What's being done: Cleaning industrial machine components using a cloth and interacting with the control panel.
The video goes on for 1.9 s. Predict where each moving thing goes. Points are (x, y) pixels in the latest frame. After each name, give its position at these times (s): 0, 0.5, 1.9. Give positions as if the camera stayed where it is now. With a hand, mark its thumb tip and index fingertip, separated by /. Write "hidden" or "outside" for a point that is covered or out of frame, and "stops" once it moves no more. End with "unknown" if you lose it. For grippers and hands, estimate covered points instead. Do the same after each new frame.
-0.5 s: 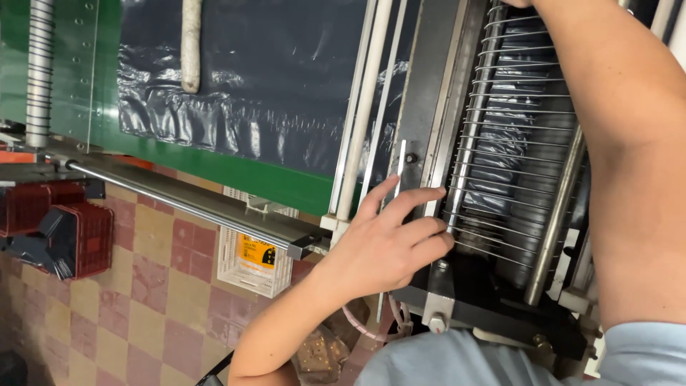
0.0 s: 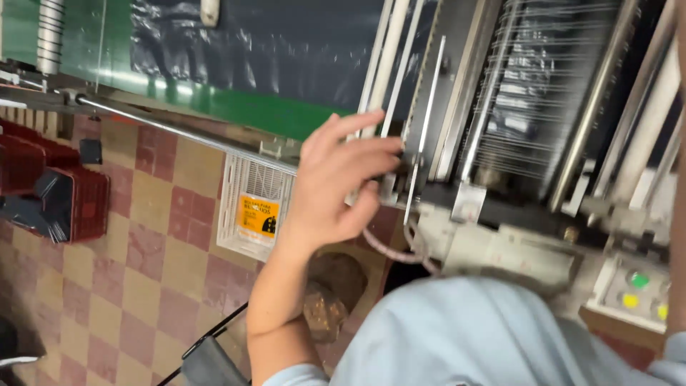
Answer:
small grey cloth: hidden (539, 228) outside
left hand: (370, 184)/(397, 171) (291, 324)/(391, 259) outside

